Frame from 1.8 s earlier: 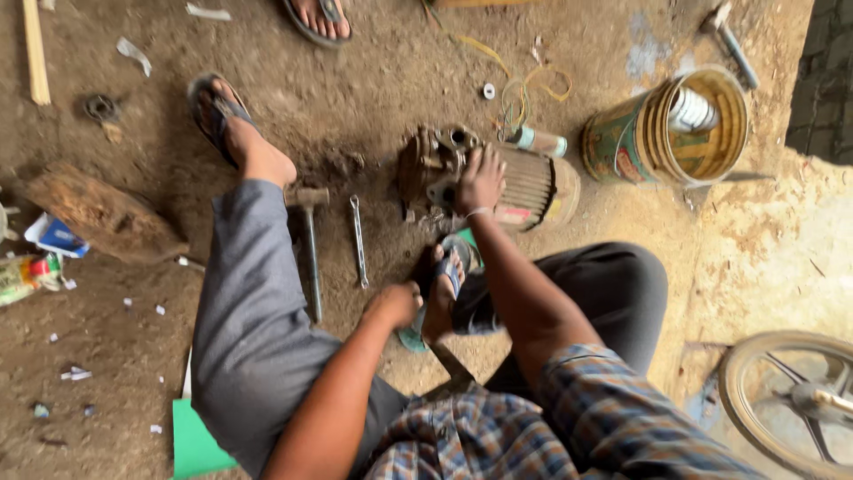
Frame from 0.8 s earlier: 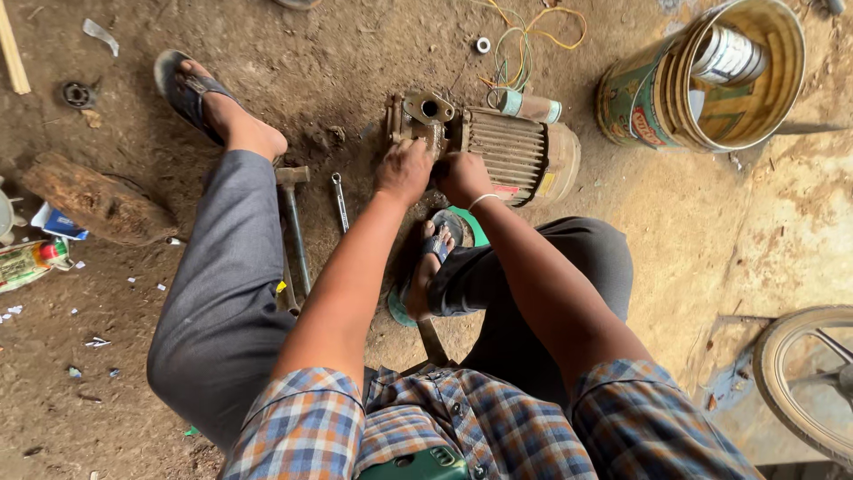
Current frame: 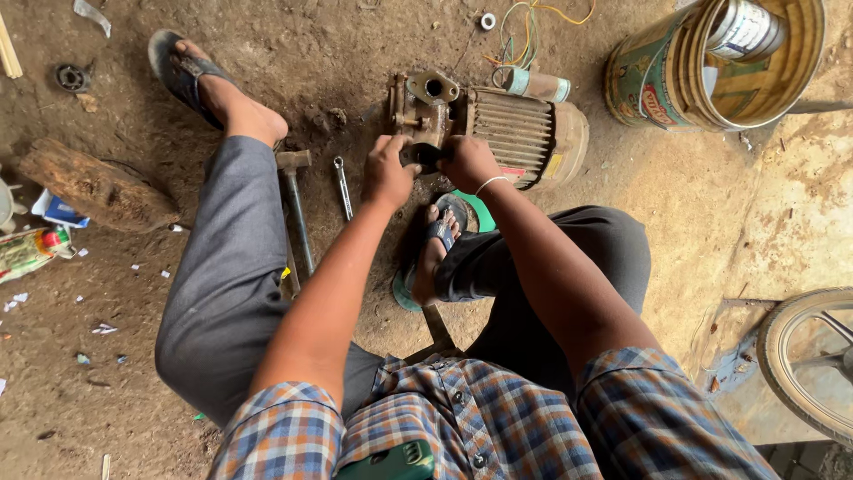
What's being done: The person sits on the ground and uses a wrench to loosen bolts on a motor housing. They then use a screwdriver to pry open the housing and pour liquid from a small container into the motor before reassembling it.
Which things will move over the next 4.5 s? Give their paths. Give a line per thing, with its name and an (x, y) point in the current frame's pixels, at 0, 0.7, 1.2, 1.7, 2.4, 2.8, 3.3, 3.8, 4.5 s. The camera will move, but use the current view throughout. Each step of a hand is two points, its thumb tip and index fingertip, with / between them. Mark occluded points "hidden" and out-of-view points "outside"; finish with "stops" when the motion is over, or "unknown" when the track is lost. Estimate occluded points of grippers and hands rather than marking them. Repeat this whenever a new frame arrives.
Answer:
dark oval flange gasket: (422, 155) (425, 148) (449, 76) (449, 87) (457, 72) stops
green-handled screwdriver: hidden hidden hidden hidden hidden (238, 204) (238, 204) (237, 198) (116, 384)
left hand: (414, 165)/(411, 138) (421, 155)/(411, 139) (432, 71)/(434, 57) (422, 58)/(424, 63) (153, 394)/(144, 385) (339, 386)/(338, 373) (281, 359)/(269, 340) (249, 210)/(229, 189) (148, 395)/(153, 396)
right hand: (439, 165)/(447, 156) (443, 162)/(446, 160) (481, 112)/(483, 108) (471, 129)/(476, 125) (449, 137)/(448, 128) (486, 154)/(487, 147) (553, 100)/(552, 78) (582, 91)/(593, 89) (554, 105)/(560, 94)

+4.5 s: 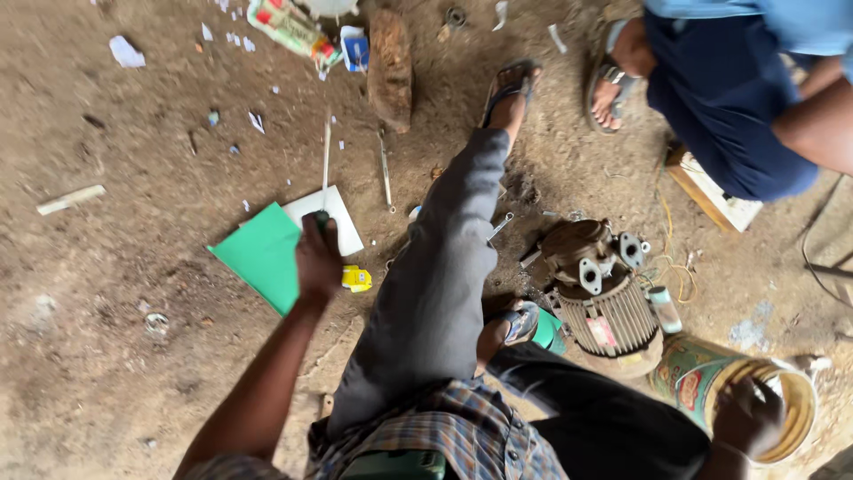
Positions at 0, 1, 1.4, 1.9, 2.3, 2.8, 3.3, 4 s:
green-handled screwdriver: (324, 187) (561, 394) (593, 417) (594, 381) (595, 358) (567, 352) (570, 374) (611, 382)
left hand: (334, 218)/(325, 220) (533, 441)/(547, 396) (557, 472)/(581, 422) (602, 226)/(608, 211) (606, 229)/(615, 216) (598, 234)/(606, 222) (598, 240)/(604, 230) (591, 236)/(597, 226)
right hand: (748, 369)/(749, 366) (574, 407)/(580, 387) (594, 402)/(584, 392) (565, 346)/(563, 342) (595, 351)/(591, 348) (582, 351)/(572, 354) (588, 353)/(577, 355) (620, 369)/(605, 366)

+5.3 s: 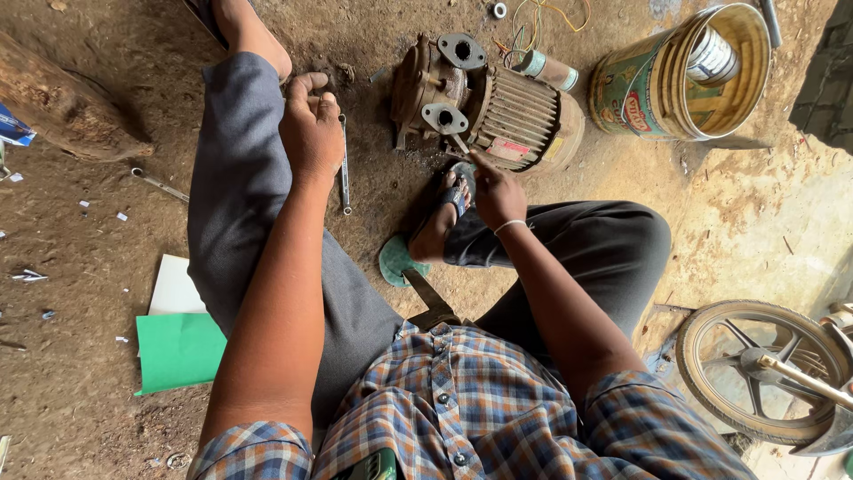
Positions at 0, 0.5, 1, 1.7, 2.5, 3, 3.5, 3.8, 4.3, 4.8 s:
green-handled screwdriver: (477, 165) (500, 158) (475, 141) (507, 120) (553, 89) (518, 110) (507, 101) (510, 100) (481, 148) (513, 72)
left hand: (330, 97)/(325, 83) (335, 101)/(334, 94) (347, 92)/(345, 87) (359, 60)/(357, 50) (424, 85)/(419, 96) (424, 101)/(426, 104) (422, 86)/(435, 81) (427, 87)/(431, 86) (402, 124)/(411, 86) (470, 134)/(477, 124)
right hand: (480, 175)/(475, 158) (482, 167)/(486, 149) (471, 136)/(474, 136) (400, 163)/(413, 161) (560, 74)/(541, 91) (519, 101)/(505, 94) (504, 102)/(491, 96) (507, 98)/(493, 92) (466, 115)/(452, 100) (515, 67)/(496, 74)

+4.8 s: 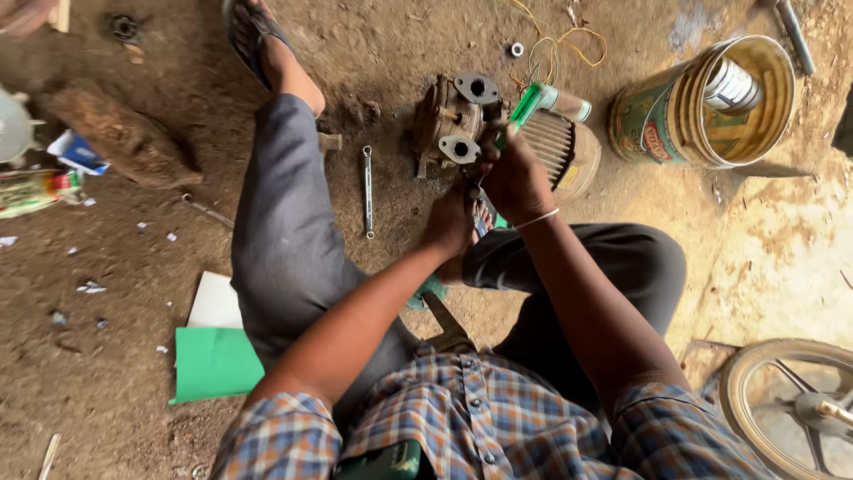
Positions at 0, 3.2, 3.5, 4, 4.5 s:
green-handled screwdriver: (507, 136) (659, 222) (639, 179) (551, 98) hidden
left hand: (472, 189)/(480, 179) (370, 215)/(382, 201) (463, 201)/(464, 153) (444, 179)/(443, 180) (426, 45)/(424, 38)
right hand: (508, 132)/(492, 138) (776, 169)/(731, 195) (658, 132)/(648, 162) (538, 73)/(539, 98) (468, 53)/(474, 75)

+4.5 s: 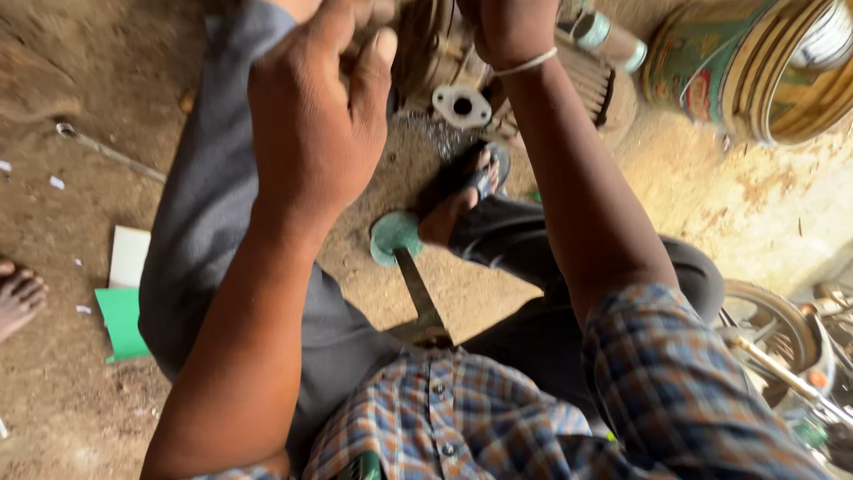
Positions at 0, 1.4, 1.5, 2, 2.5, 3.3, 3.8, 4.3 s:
green-handled screwdriver: hidden (455, 61) (456, 29) (452, 43) (453, 58) (421, 33) (460, 184) (411, 243)
left hand: (387, 38)/(385, 21) (377, 52)/(360, 14) (371, 46)/(356, 4) (367, 48)/(352, 7) (374, 50)/(362, 22) (377, 65)/(369, 39) (461, 154)/(455, 86) (388, 153)/(407, 140)
right hand: outside/(469, 16) outside/(432, 18) outside/(423, 11) outside/(429, 9) outside/(431, 17) (399, 21)/(403, 26) (478, 177)/(471, 175) (623, 130)/(616, 131)

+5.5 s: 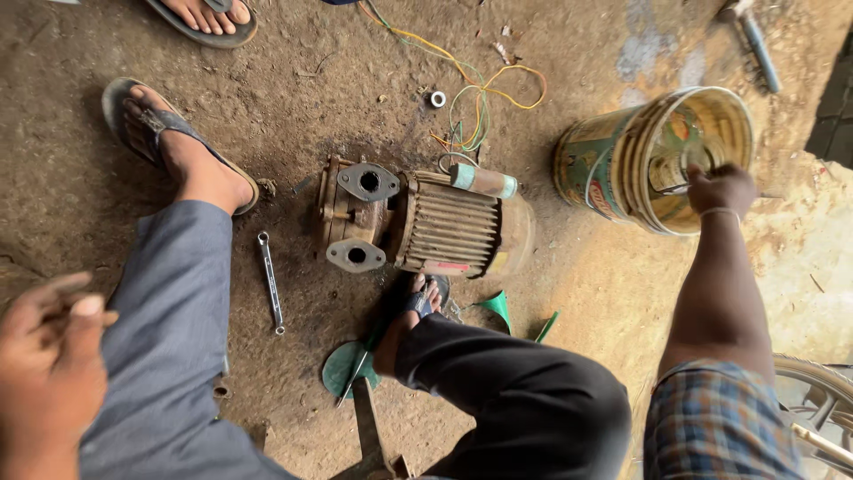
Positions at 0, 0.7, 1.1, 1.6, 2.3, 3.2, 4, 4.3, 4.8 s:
small cylindrical container: (680, 171) (526, 372) (395, 368) (401, 362) (414, 332) (407, 322) stops
left hand: (93, 300)/(84, 292) (434, 394)/(417, 316) (408, 354)/(385, 290) (382, 353)/(379, 309) (375, 338)/(376, 313) (391, 337)/(379, 313) stops
right hand: (691, 170)/(703, 175) (548, 360)/(558, 353) (394, 403)/(447, 343) (391, 345)/(426, 306) (399, 315)/(446, 277) (404, 311)/(439, 274) stops

